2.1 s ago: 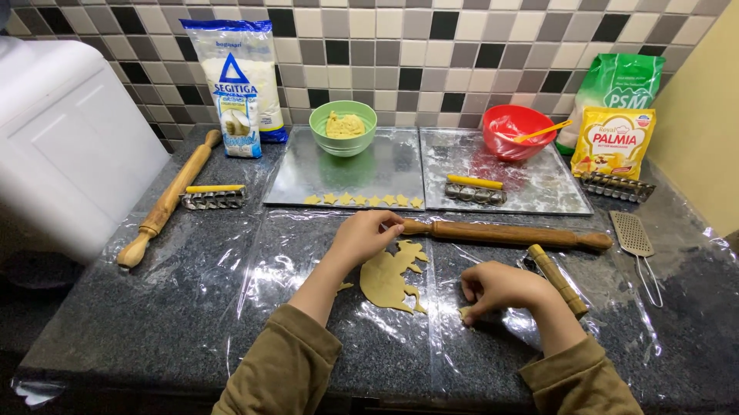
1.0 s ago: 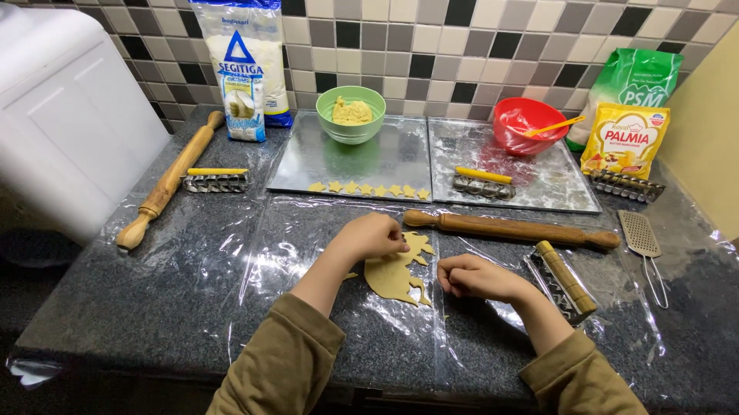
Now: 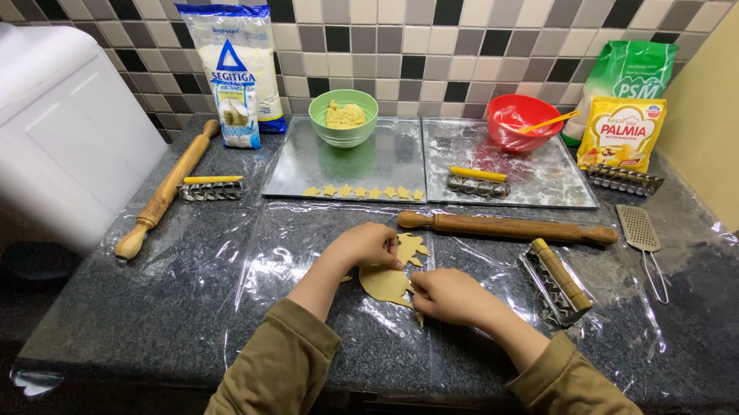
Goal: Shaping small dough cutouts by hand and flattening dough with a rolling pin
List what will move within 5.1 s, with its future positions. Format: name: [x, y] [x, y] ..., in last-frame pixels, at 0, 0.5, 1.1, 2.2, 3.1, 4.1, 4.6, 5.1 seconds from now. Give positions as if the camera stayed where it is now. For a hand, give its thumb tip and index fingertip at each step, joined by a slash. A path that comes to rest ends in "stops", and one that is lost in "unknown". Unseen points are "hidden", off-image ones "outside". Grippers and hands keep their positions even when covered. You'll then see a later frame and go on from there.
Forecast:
small clump of dough scraps: [346, 279] [346, 279] [346, 279] [346, 279] [346, 279] [346, 279] [347, 267] [300, 228]
left hand: [400, 269]/[392, 258] [400, 268]/[391, 257] [401, 268]/[391, 258] [411, 264]/[403, 254] [411, 210]/[426, 225] [326, 299]/[327, 253] [352, 278]/[347, 263] [294, 222]/[300, 222]
right hand: [414, 300]/[422, 294] [433, 300]/[426, 299] [423, 304]/[437, 308] [425, 301]/[440, 303] [434, 251]/[433, 251] [436, 253]/[436, 254] [434, 254]/[429, 255] [428, 257]/[425, 256]

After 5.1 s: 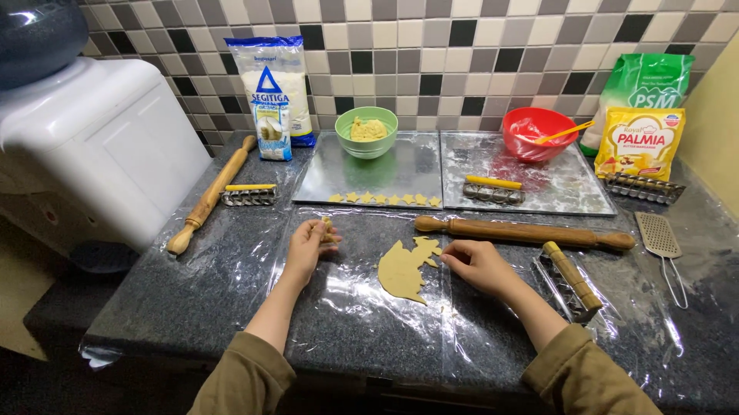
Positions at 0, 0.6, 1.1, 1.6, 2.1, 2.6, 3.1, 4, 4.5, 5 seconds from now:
metal cookie cutter with wooden handle: [566, 281] [566, 281] [566, 281] [566, 281] [566, 281] [566, 281] [566, 281] [568, 287] [543, 264] [433, 271]
small clump of dough scraps: [327, 228] [339, 240] [351, 253] [338, 235] [305, 222] [319, 241] hidden hidden [336, 257] hidden
left hand: [321, 222]/[326, 223] [370, 253]/[365, 253] [363, 268]/[359, 265] [341, 247]/[352, 238] [308, 202]/[314, 219] [332, 226]/[334, 201] [332, 205]/[344, 227] [316, 222]/[325, 206] [346, 213]/[352, 209] [397, 256]/[385, 246]
right hand: [444, 256]/[441, 255] [440, 263]/[438, 260] [440, 266]/[437, 264] [442, 265]/[438, 262] [442, 268]/[438, 264] [441, 269]/[438, 265] [442, 267]/[438, 262] [543, 244]/[576, 258] [517, 256]/[525, 252] [434, 275]/[431, 264]

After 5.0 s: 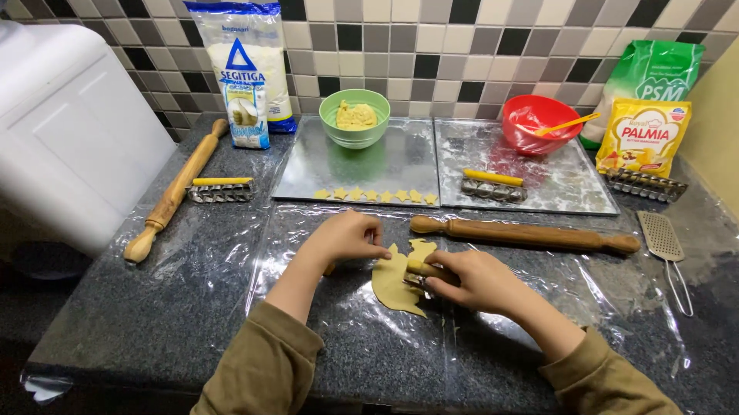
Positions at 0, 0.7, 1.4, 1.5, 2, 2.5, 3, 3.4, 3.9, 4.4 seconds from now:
metal cookie cutter with wooden handle: [430, 277] [415, 290] [417, 288] [417, 289] [416, 288] [415, 287] [416, 287] stops
left hand: [389, 260]/[375, 248] [377, 272]/[371, 249] stops
right hand: [430, 281]/[427, 268] [421, 298]/[413, 281] [421, 299]/[414, 283] [420, 299]/[415, 286] [422, 296]/[413, 280] [419, 293]/[413, 279] [415, 287]/[410, 277] [413, 282]/[408, 278] [413, 292]/[413, 284] [415, 286]/[421, 283]

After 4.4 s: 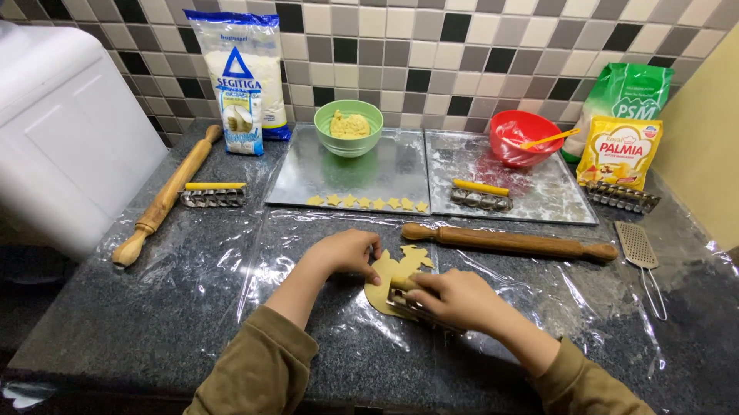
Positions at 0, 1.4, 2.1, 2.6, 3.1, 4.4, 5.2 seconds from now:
metal cookie cutter with wooden handle: [416, 300] [410, 303] [415, 298] [413, 301] [415, 299] [491, 280] [499, 279]
left hand: [377, 286]/[374, 259] [377, 282]/[374, 256] [377, 284]/[374, 258] [376, 284]/[374, 258] [376, 285]/[374, 259] [376, 287]/[373, 259] [394, 270]/[385, 252]
right hand: [411, 295]/[416, 293] [408, 309]/[408, 293] [415, 302]/[411, 291] [414, 307]/[412, 294] [415, 301]/[415, 290] [483, 270]/[477, 270] [415, 307]/[397, 292]

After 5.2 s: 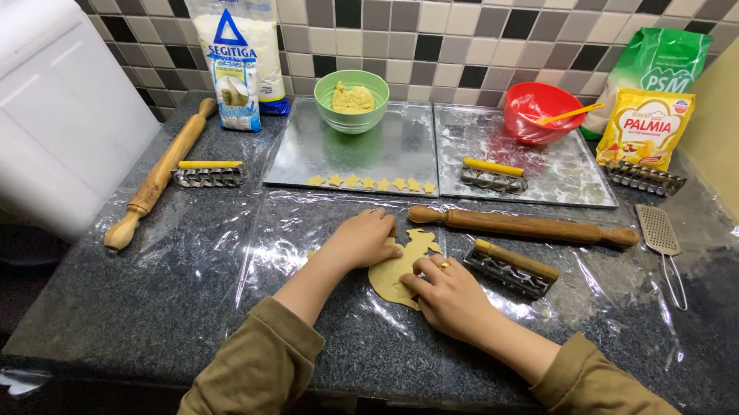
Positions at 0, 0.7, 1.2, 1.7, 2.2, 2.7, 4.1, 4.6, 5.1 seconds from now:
left hand: [401, 255]/[390, 236] [399, 256]/[390, 236] [399, 255]/[391, 236] [399, 255]/[391, 236] [400, 267]/[396, 237] [400, 284]/[399, 234] [402, 283]/[400, 233] [399, 293]/[402, 235] [397, 293]/[403, 237]
right hand: [422, 294]/[404, 279] [419, 288]/[409, 283] [414, 296]/[405, 279] stops

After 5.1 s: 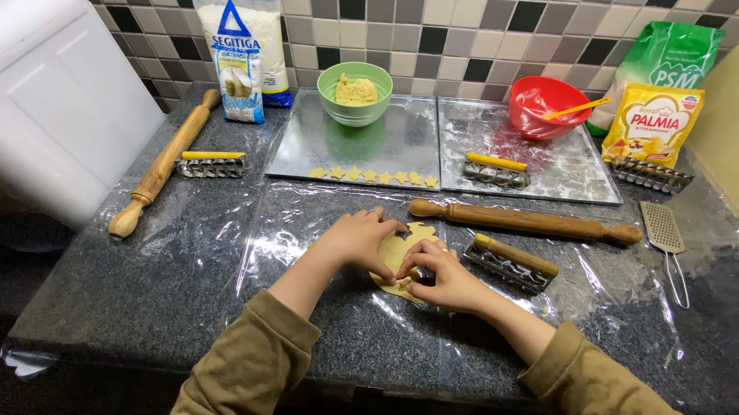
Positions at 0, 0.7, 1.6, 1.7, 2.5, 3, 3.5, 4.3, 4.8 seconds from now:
left hand: [395, 285]/[403, 230] [399, 285]/[403, 230] [409, 286]/[398, 279] [409, 279]/[399, 275] [408, 277]/[401, 276] [412, 283]/[403, 277] [415, 287]/[404, 285] [412, 287]/[408, 286] [407, 282]/[406, 281]
right hand: [409, 290]/[405, 280] [413, 296]/[408, 286] [428, 269]/[417, 270] [427, 270]/[416, 270] [421, 280]/[417, 279] [433, 278]/[422, 280] [437, 276]/[422, 281] [434, 282]/[422, 281] [422, 280]/[419, 293]

